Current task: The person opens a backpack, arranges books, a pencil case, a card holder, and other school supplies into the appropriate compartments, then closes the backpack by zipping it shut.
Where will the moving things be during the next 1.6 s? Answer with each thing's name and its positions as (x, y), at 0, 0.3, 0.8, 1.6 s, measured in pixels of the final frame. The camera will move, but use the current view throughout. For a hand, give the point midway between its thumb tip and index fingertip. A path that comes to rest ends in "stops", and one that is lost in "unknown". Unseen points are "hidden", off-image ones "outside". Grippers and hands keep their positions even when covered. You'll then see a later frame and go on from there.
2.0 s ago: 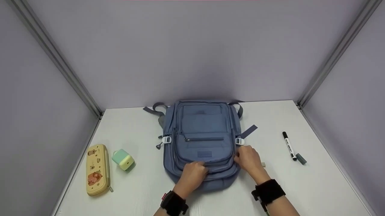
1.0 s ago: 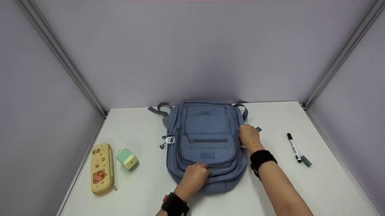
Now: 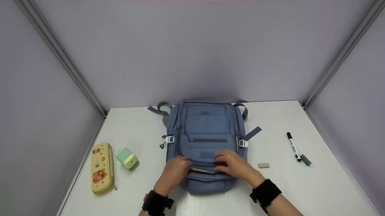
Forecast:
left hand: (191, 167) (190, 157) (190, 140) (179, 130)
right hand: (214, 165) (215, 162) (227, 146) (228, 128)

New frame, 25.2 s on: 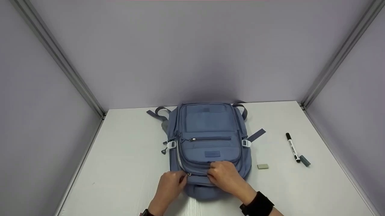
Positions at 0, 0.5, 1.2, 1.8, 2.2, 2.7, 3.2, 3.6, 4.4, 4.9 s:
left hand: (184, 178) (175, 174) (171, 158) (171, 144) (170, 138) (171, 136) (178, 135) (177, 137) (177, 147) (179, 160)
right hand: (209, 175) (209, 175) (209, 177) (210, 177) (210, 177) (208, 177) (208, 169) (210, 159) stops

